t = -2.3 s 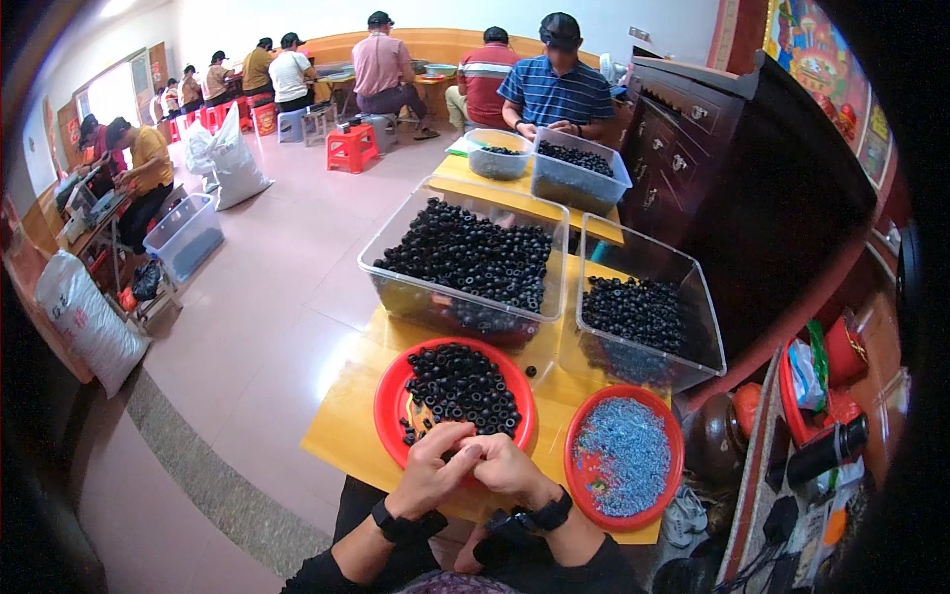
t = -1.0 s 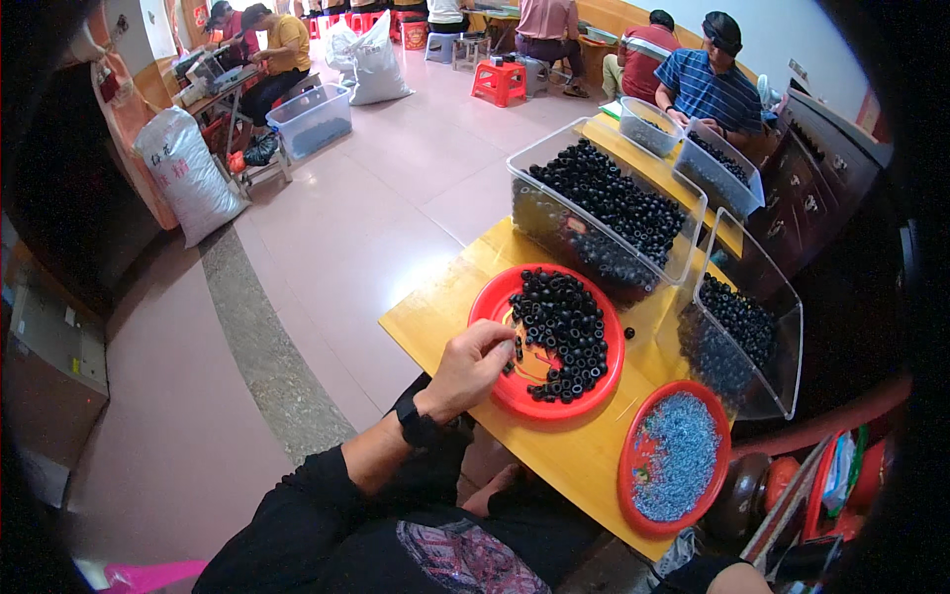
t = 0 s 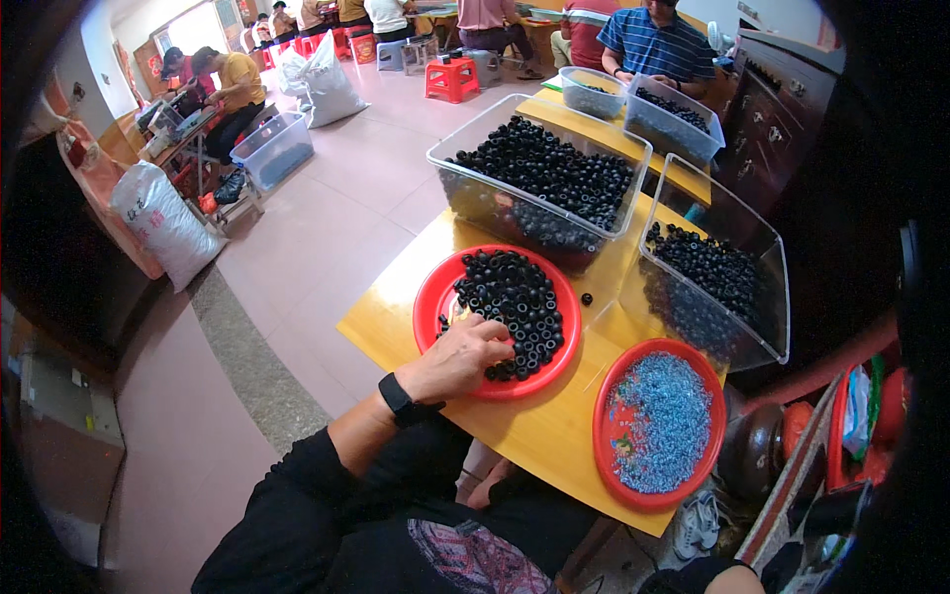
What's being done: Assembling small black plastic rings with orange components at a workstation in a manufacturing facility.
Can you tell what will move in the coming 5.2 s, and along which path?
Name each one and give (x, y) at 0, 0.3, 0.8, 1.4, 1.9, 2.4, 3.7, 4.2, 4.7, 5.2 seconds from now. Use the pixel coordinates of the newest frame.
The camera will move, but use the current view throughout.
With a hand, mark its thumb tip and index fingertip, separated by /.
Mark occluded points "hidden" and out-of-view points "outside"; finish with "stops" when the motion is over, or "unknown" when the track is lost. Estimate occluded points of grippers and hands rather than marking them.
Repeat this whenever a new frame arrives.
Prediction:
small black plastic ring: hidden hidden hidden (464, 349) (458, 352) (457, 344) (449, 320) (460, 321) (471, 324) (470, 322)
left hand: (490, 361)/(508, 351) (484, 366)/(496, 360) (471, 358)/(474, 352) (468, 356)/(471, 343) (462, 356)/(463, 344) (457, 348)/(457, 337) (442, 324)/(447, 313) (451, 320)/(456, 310) (464, 324)/(468, 314) (459, 322)/(465, 312)

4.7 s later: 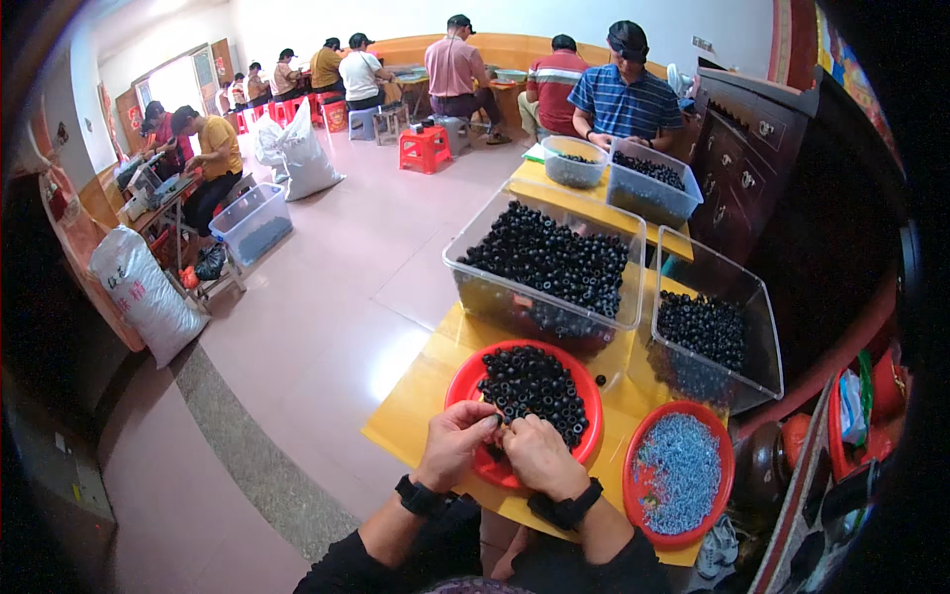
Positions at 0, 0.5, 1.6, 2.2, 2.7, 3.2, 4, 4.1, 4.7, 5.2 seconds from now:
small silver metal pin: hidden hidden hidden (513, 424) (513, 429) (525, 424) (543, 417) (545, 416) hidden hidden
left hand: (490, 421)/(492, 411) (485, 420)/(489, 409) (480, 420)/(485, 408) (487, 424)/(490, 411) (498, 431)/(503, 413) (498, 440)/(498, 421) (486, 429)/(490, 415) (482, 427)/(486, 411) (485, 426)/(491, 411) (496, 432)/(500, 417)
right hand: (512, 445)/(512, 442) (515, 441)/(514, 437) (509, 431)/(504, 425) (525, 426)/(524, 421) (522, 428)/(522, 427) (515, 439)/(514, 436) (558, 411)/(555, 405) (551, 416)/(548, 409) (519, 424)/(518, 419) (516, 435)/(514, 430)

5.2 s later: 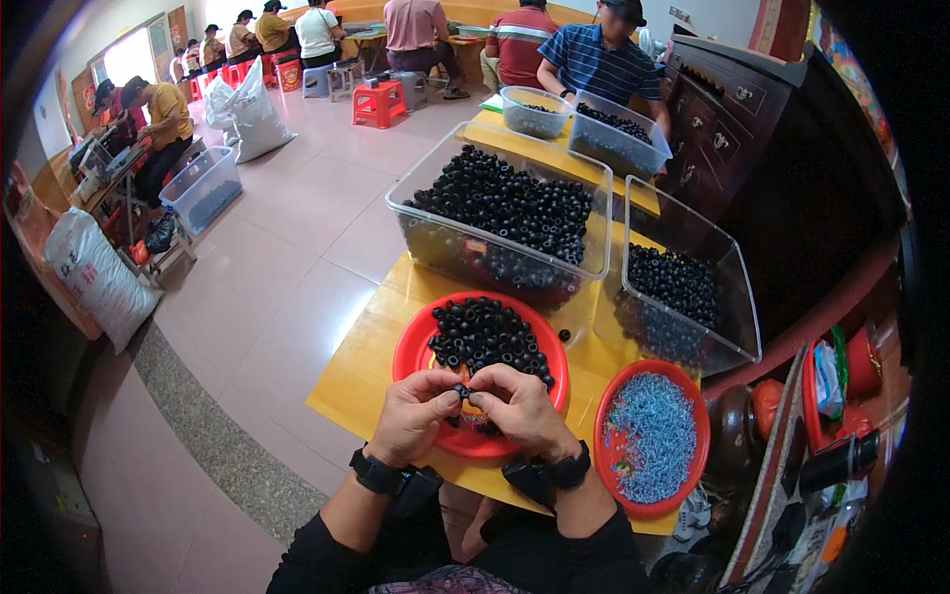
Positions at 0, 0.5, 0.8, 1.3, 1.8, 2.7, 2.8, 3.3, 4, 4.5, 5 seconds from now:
small black plastic ring: (462, 391) (460, 389) (457, 387) (462, 388) (465, 389) (469, 404) (469, 404) (476, 409) hidden hidden hidden
left hand: (453, 395)/(456, 377) (452, 395)/(457, 375) (450, 392)/(455, 377) (456, 395)/(460, 378) (462, 400)/(465, 379) (465, 414)/(468, 394) (464, 412)/(468, 396) (471, 417)/(476, 401) (493, 416)/(498, 396) (494, 417)/(500, 406) (495, 424)/(496, 422)
right hand: (475, 398)/(472, 392) (473, 395)/(467, 387) (480, 391)/(475, 386) (480, 390)/(478, 383) (483, 389)/(480, 386) (481, 399)/(481, 400) (481, 400)/(480, 401) (490, 406)/(485, 401) (474, 425)/(459, 419) (483, 432)/(460, 427) (484, 442)/(464, 437)

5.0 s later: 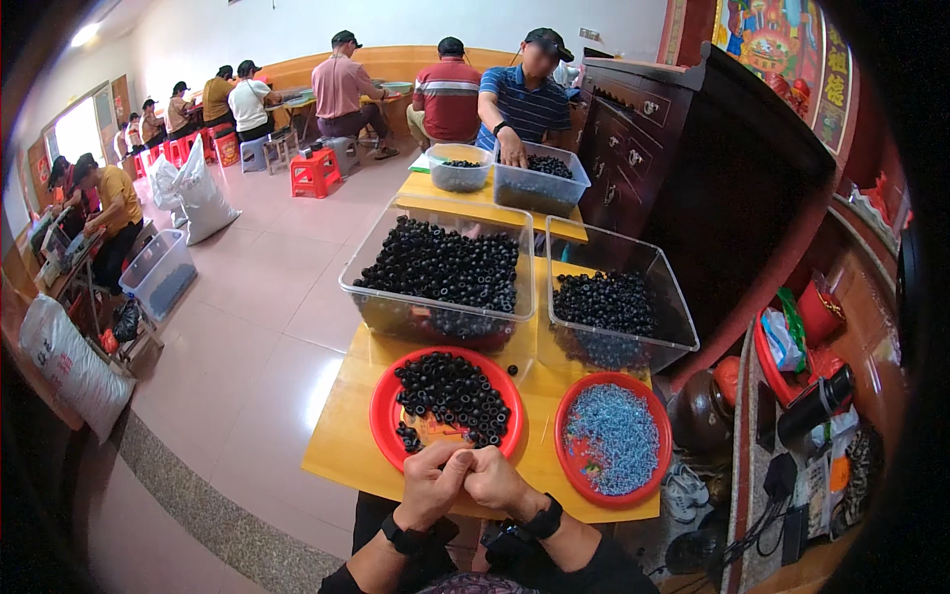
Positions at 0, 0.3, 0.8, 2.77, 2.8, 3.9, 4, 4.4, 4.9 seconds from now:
small black plastic ring: hidden hidden (477, 467) (532, 399) (549, 379) hidden hidden hidden hidden
left hand: (465, 454)/(467, 453) (464, 450)/(466, 448) (475, 475)/(474, 446) (399, 436)/(402, 427) (388, 433)/(391, 425) (402, 436)/(408, 430) (405, 435)/(411, 430) (405, 436)/(411, 426) (424, 450)/(431, 441)
right hand: (461, 471)/(443, 471) (454, 468)/(441, 469) (494, 464)/(466, 451) (537, 401)/(520, 395) (555, 384)/(539, 376) (455, 445)/(452, 438) (442, 439)/(436, 435) (429, 439)/(428, 435) (463, 446)/(463, 441)

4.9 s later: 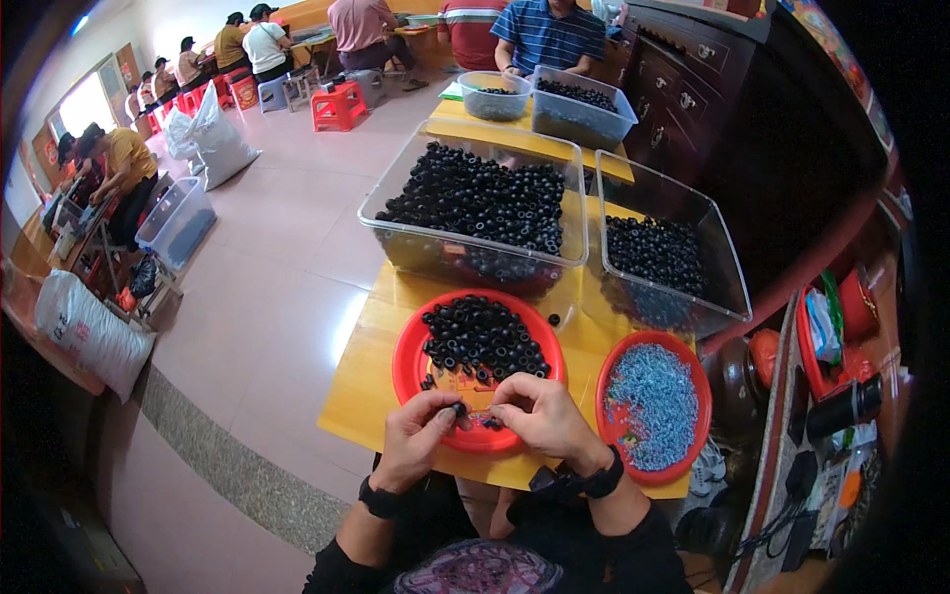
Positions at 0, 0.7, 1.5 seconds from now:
small black plastic ring: (459, 408) (477, 431) (456, 418)
left hand: (452, 412)/(459, 402) (474, 437)/(480, 419) (446, 420)/(455, 405)
right hand: (496, 411)/(495, 404) (494, 434)/(489, 425) (473, 382)/(477, 375)

